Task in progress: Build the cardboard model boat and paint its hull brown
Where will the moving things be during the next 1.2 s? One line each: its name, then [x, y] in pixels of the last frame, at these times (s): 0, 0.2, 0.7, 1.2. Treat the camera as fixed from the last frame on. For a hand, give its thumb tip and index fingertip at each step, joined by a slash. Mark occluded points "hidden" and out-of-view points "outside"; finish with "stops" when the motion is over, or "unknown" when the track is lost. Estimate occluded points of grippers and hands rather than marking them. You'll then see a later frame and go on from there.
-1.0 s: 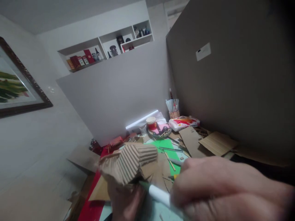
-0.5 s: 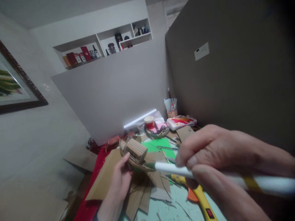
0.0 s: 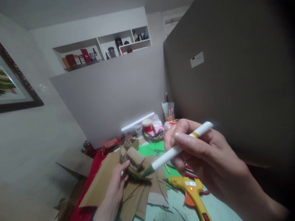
white marker with green tip: [177, 149] [175, 151] [167, 151] [167, 166]
small white marker cap: [122, 174] [122, 174] [119, 174] [115, 174]
left hand: [129, 160]/[127, 163] [132, 162]/[127, 158] [117, 164]/[116, 155] [121, 170]/[116, 153]
right hand: [174, 134]/[180, 154] [173, 131]/[181, 152] [167, 138]/[169, 154] [160, 161]/[158, 168]

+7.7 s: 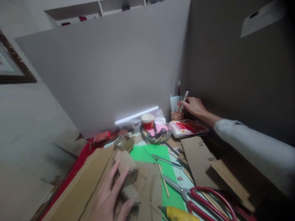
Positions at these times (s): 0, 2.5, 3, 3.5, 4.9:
cardboard model boat with corrugated roof: [124, 173] hidden hidden [110, 185] [98, 191]
long dark paintbrush: [179, 97] [179, 97] [179, 97] [177, 99] [163, 125]

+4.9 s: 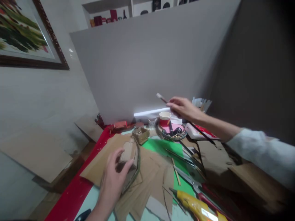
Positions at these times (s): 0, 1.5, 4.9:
cardboard model boat with corrugated roof: [129, 161] [103, 192] [103, 192]
long dark paintbrush: [189, 122] outside hidden
left hand: [130, 158]/[125, 151] [90, 181]/[95, 167] unknown

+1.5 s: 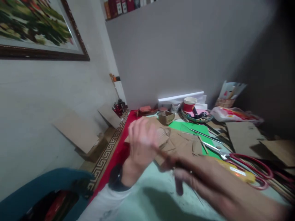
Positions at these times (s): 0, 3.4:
long dark paintbrush: [170, 158] [271, 181]
right hand: [170, 176]/[166, 177] [278, 175]/[265, 173]

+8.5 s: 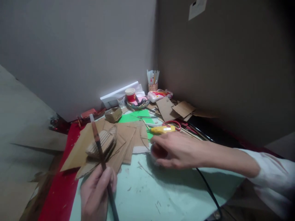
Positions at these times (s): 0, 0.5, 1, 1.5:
long dark paintbrush: [104, 169] [115, 168] [134, 169] [140, 161]
small jar of brown paint: [158, 153] [157, 154] [165, 160] [159, 157]
left hand: [110, 166]/[109, 183] [120, 167]/[121, 183] [137, 165]/[143, 183] [146, 158]/[146, 169]
right hand: [159, 160]/[159, 154] [158, 168]/[155, 153] [171, 153]/[166, 150] [162, 173]/[162, 156]

